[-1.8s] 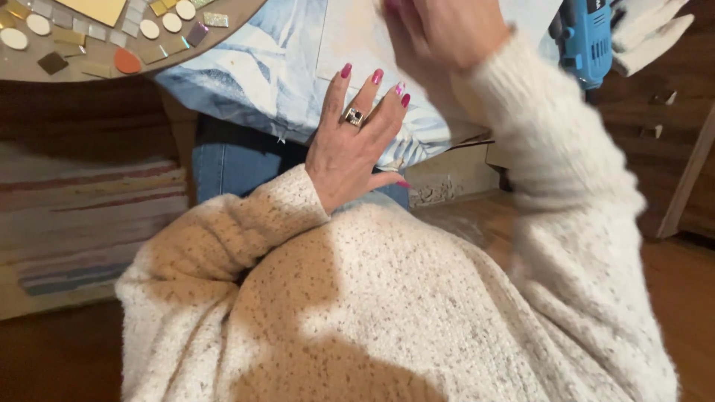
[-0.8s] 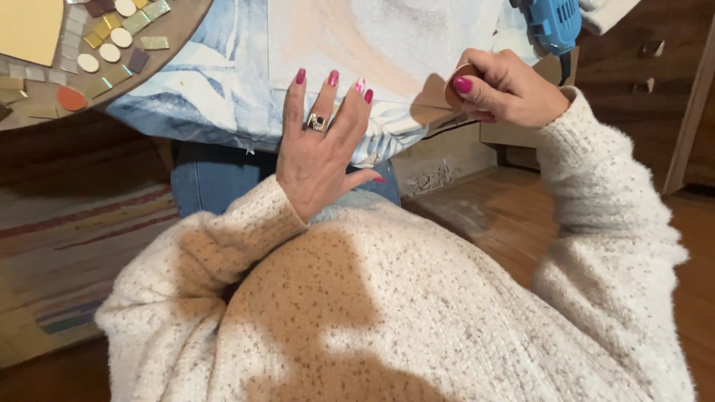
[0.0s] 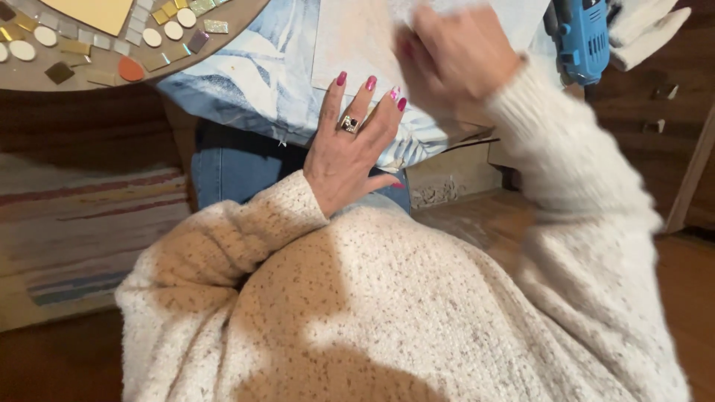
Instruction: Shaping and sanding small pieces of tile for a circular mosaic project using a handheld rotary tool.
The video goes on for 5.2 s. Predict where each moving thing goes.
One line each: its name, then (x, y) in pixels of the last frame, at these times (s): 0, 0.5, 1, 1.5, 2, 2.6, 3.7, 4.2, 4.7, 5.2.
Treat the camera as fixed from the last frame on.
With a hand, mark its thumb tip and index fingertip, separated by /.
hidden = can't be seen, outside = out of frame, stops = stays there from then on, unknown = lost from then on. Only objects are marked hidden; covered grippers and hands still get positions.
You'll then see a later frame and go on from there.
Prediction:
small brown petal-shaped tile: hidden hidden hidden (483, 112) hidden hidden (485, 100) (470, 100) (462, 92) (449, 90)
left hand: (402, 182)/(397, 102) (400, 180)/(400, 99) (402, 182)/(399, 100) (402, 183)/(401, 106) (396, 183)/(394, 107) (395, 182)/(392, 106) (437, 160)/(442, 83) (447, 156)/(464, 89) (433, 153)/(447, 86) (424, 151)/(432, 85)
right hand: (411, 38)/(418, 42) (403, 19)/(402, 23) (491, 103)/(501, 100) (485, 107)/(491, 119) (401, 47)/(422, 56) (445, 83)/(467, 92) (503, 84)/(484, 108) (485, 88)/(468, 112) (481, 77)/(463, 103) (461, 74)/(453, 97)

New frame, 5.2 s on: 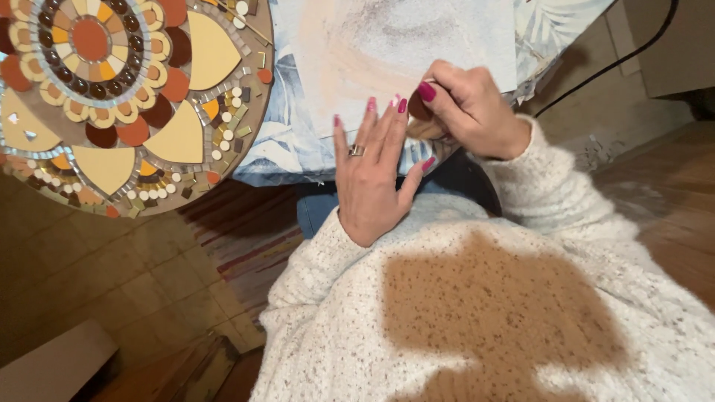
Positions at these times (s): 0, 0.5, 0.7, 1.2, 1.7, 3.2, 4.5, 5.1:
small brown petal-shaped tile: (419, 104) hidden hidden hidden hidden (375, 158) stops
left hand: (428, 159)/(402, 106) (429, 172)/(401, 111) (434, 172)/(399, 109) (356, 145)/(404, 110) (292, 155)/(348, 161) (294, 157)/(379, 108) (363, 168)/(380, 124) (371, 176)/(392, 138)
right hand: (421, 87)/(429, 107) (354, 37)/(374, 36) (412, 75)/(447, 76) (394, 166)/(407, 160) (305, 163)/(289, 108) (427, 115)/(431, 107) (381, 160)/(391, 159) (380, 163)/(390, 158)

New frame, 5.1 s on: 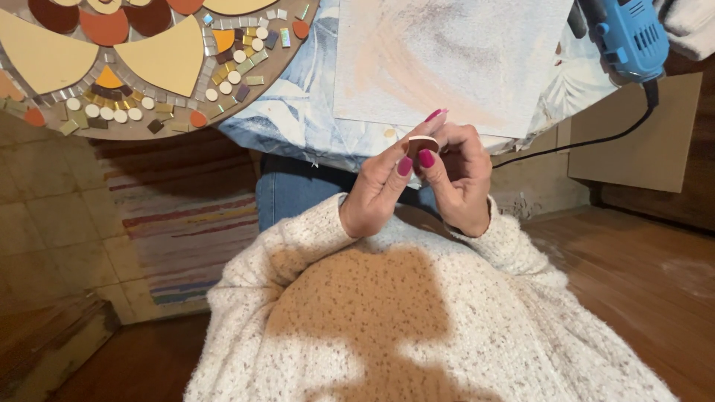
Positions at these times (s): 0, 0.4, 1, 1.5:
left hand: (414, 161)/(443, 129) (409, 162)/(428, 120) (413, 167)/(413, 125) (411, 171)/(408, 133)
right hand: (419, 151)/(428, 149) (439, 143)/(439, 134) (447, 140)/(446, 112) (433, 144)/(434, 130)

